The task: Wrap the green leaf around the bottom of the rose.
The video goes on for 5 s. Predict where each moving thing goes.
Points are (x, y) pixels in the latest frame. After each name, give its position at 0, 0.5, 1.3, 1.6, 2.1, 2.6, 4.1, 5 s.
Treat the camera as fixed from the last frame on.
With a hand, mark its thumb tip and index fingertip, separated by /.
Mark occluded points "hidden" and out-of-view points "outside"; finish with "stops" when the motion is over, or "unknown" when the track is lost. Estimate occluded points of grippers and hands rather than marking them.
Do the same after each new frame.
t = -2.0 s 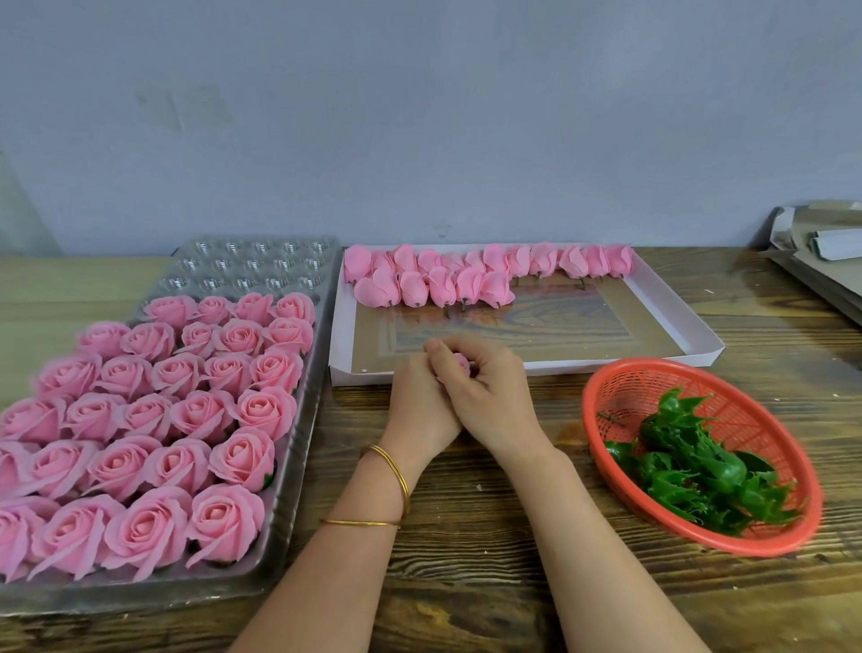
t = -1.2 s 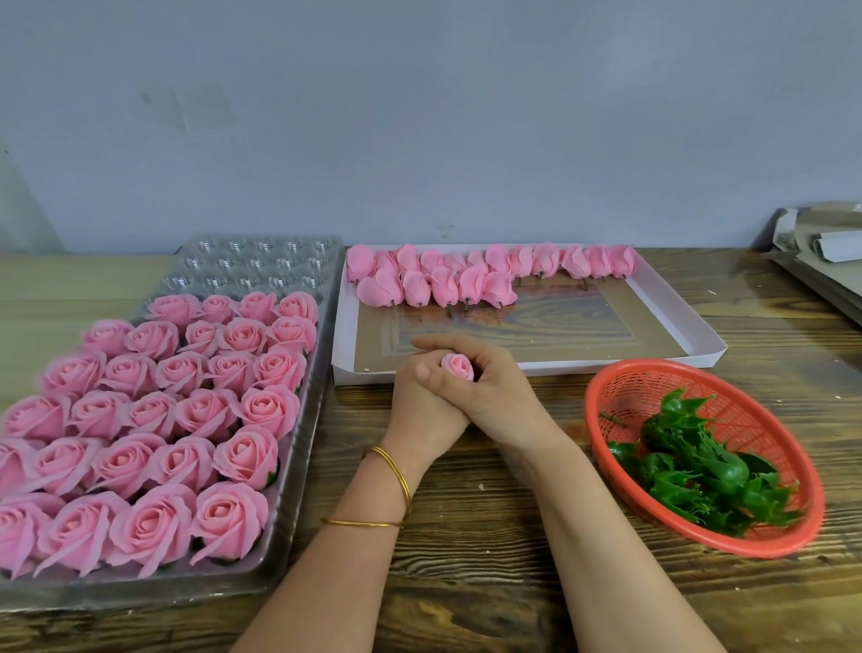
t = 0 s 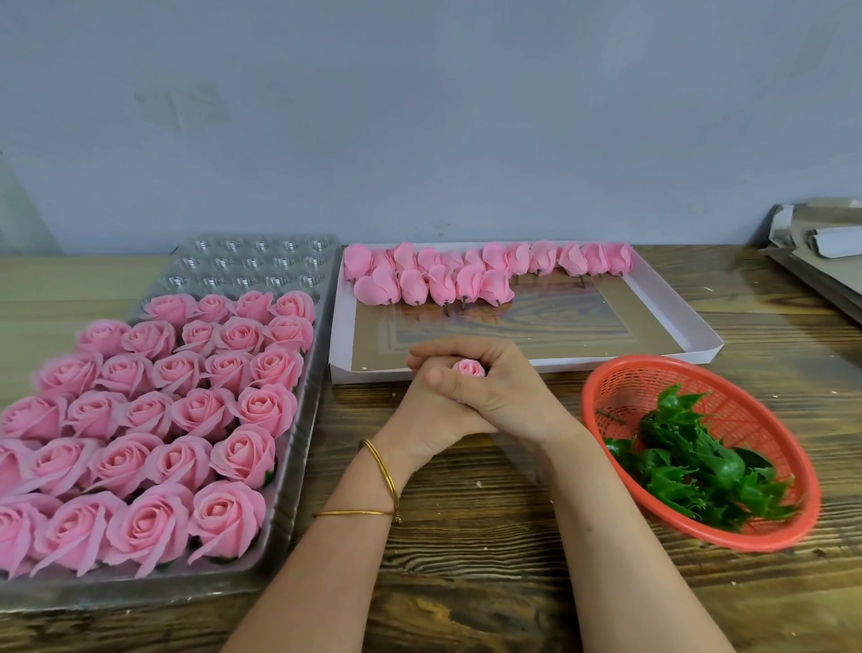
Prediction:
pink rose with green base: (469, 369) (456, 373) (461, 362) (460, 365) (463, 362) (459, 364) (449, 363) (411, 347)
left hand: (502, 413)/(503, 385) (492, 394)/(492, 381) (468, 357)/(484, 372) (473, 358)/(487, 388) (497, 382)/(499, 366) (490, 381)/(495, 370) (487, 386)/(487, 370) (461, 345)/(454, 344)
right hand: (425, 376)/(413, 351) (438, 340)/(424, 352) (420, 351)/(411, 355) (408, 369)/(410, 353) (421, 371)/(421, 354) (413, 371)/(403, 354) (460, 335)/(432, 330) (460, 350)/(430, 347)

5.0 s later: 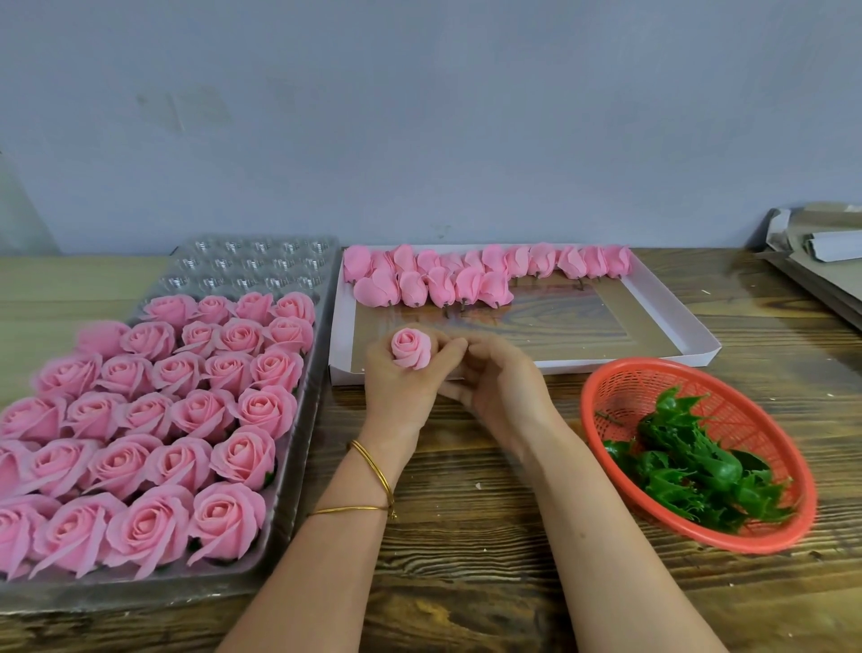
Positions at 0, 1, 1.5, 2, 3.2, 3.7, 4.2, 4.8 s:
pink rose with green base: (411, 349) (426, 354) (430, 353) (444, 332) (447, 360) (431, 358) (425, 354) (414, 328)
left hand: (460, 347)/(454, 346) (487, 361)/(456, 343) (485, 357)/(467, 303) (483, 344)/(443, 298) (428, 336)/(439, 351) (449, 335)/(450, 353) (437, 336)/(429, 362) (425, 306)/(423, 343)
right hand: (460, 352)/(430, 349) (431, 384)/(409, 357) (431, 388)/(409, 355) (443, 357)/(429, 326) (441, 378)/(439, 343) (444, 370)/(439, 349) (434, 370)/(439, 345) (445, 368)/(457, 335)

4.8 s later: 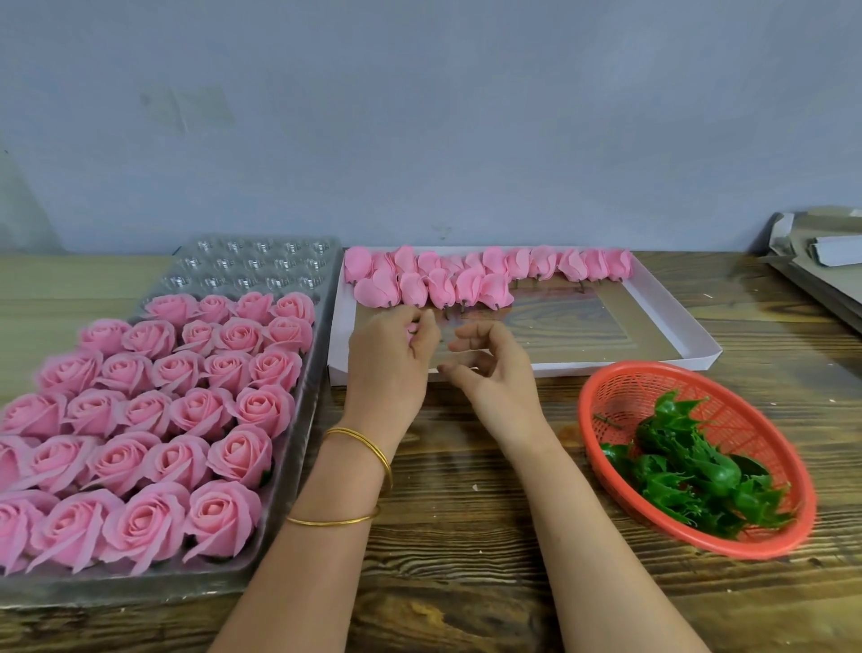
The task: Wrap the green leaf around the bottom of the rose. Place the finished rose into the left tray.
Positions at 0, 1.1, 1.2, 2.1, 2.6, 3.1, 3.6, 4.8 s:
pink rose with green base: (412, 329) (140, 250) (134, 271) hidden hidden hidden hidden hidden
left hand: (423, 307)/(421, 344) (154, 227)/(124, 257) (135, 250)/(109, 280) (139, 301)/(110, 318) (141, 303)/(127, 321) (139, 308)/(135, 315) (144, 307)/(137, 299) (154, 308)/(143, 309)
right hand: (443, 369)/(455, 336) (444, 370)/(453, 342) (443, 369)/(452, 341) (442, 372)/(443, 350) (441, 373)/(441, 358) stops

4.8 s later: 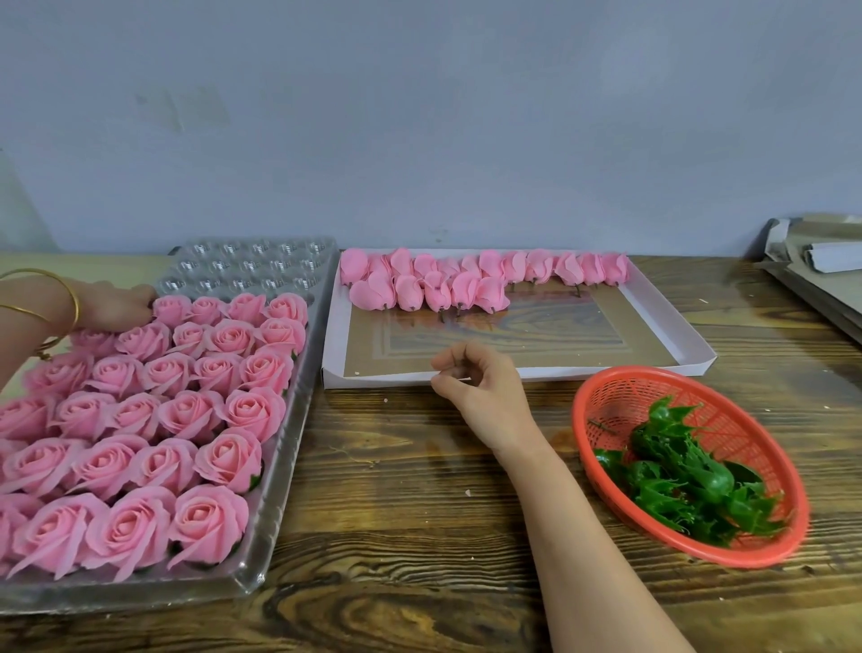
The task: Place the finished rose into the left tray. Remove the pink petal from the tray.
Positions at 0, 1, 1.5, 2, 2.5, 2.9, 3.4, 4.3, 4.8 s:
left hand: (147, 309)/(136, 309) (143, 310)/(138, 302) (141, 312)/(141, 309) (144, 309)/(136, 305) (143, 252)/(108, 281) (257, 119)/(263, 120) (421, 271)/(431, 276) (411, 326)/(419, 324) (407, 326)/(415, 322)
right hand: (433, 378)/(432, 367) (437, 367)/(429, 370) (463, 342)/(428, 367) (462, 342)/(429, 368) (459, 347)/(429, 368) (458, 347)/(428, 368) (458, 343)/(431, 364) (484, 333)/(461, 339) (509, 300)/(514, 285)

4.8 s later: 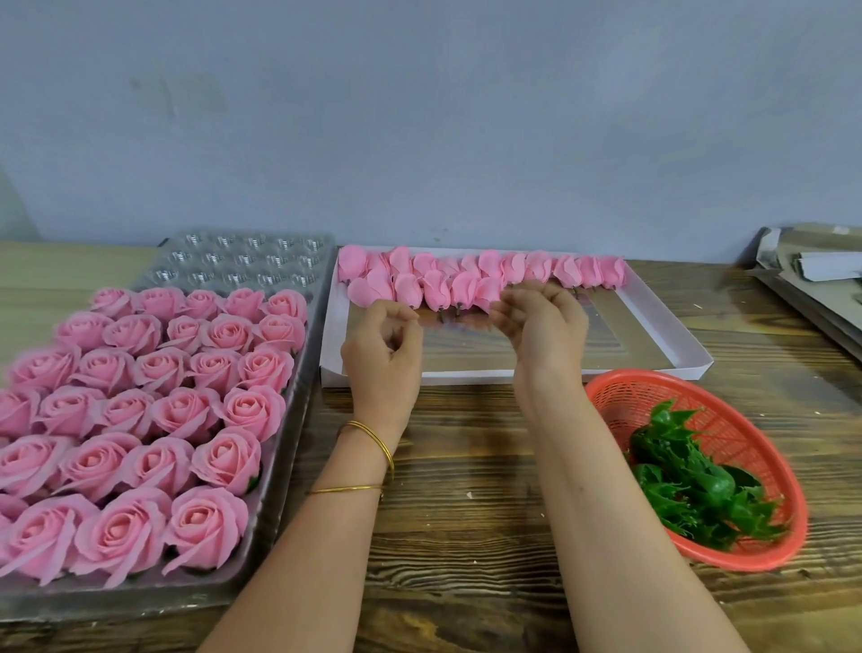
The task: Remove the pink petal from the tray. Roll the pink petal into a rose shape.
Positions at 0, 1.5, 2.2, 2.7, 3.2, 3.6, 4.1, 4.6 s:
pink petal rosebud: (489, 294) (488, 295) (488, 296) (491, 296) (499, 282) (473, 256) (445, 302) (433, 323)
left hand: (409, 324)/(418, 321) (415, 326)/(424, 324) (418, 327)/(426, 325) (417, 327)/(426, 325) (417, 327)/(427, 325) (414, 324)/(423, 320) (451, 312)/(450, 313) (476, 335)/(468, 321)
right hand: (513, 300)/(519, 285) (489, 294)/(512, 295) (492, 294)/(512, 293) (492, 292)/(508, 296) (496, 274)/(514, 282) (471, 262)/(492, 285) (438, 324)/(448, 322) (431, 352)/(428, 328)

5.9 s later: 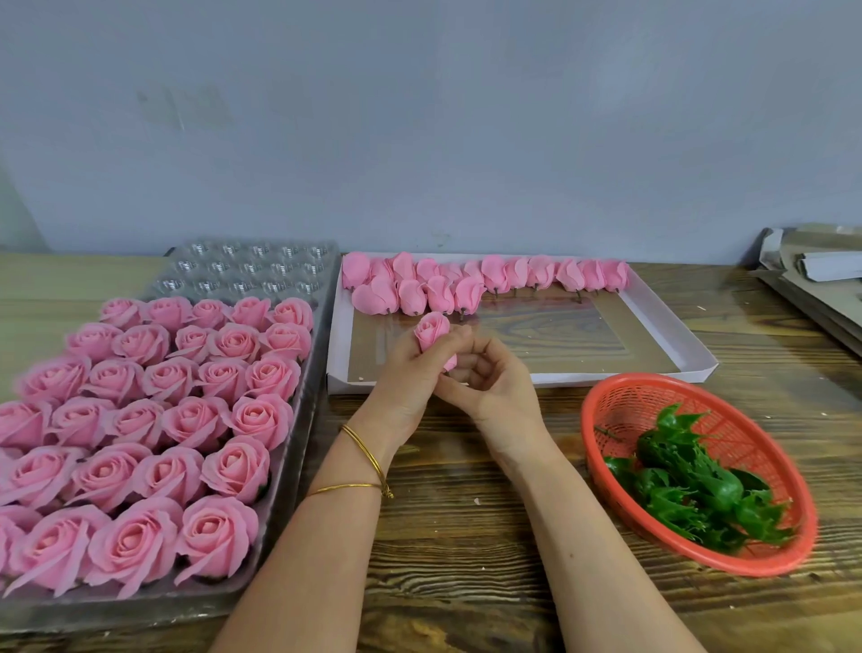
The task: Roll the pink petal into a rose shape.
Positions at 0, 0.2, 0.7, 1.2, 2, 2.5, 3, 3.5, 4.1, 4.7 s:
pink petal rosebud: (434, 335) (435, 337) (429, 340) (427, 341) (430, 339) (426, 340) (435, 340) (428, 341) (435, 345) (448, 362)
left hand: (470, 332)/(471, 339) (473, 337)/(476, 339) (480, 352)/(473, 345) (480, 350)/(471, 351) (475, 337)/(474, 340) (469, 328)/(474, 345) (474, 322)/(476, 345) (476, 332)/(477, 342) (472, 332)/(458, 362) (497, 346)/(487, 373)
right hand: (427, 381)/(445, 350) (428, 381)/(444, 348) (430, 373)/(431, 334) (429, 377)/(424, 337) (428, 379)/(428, 346) (428, 378)/(420, 353) (426, 379)/(444, 352) (433, 375)/(427, 348) (458, 339)/(463, 332) (447, 348)/(457, 335)

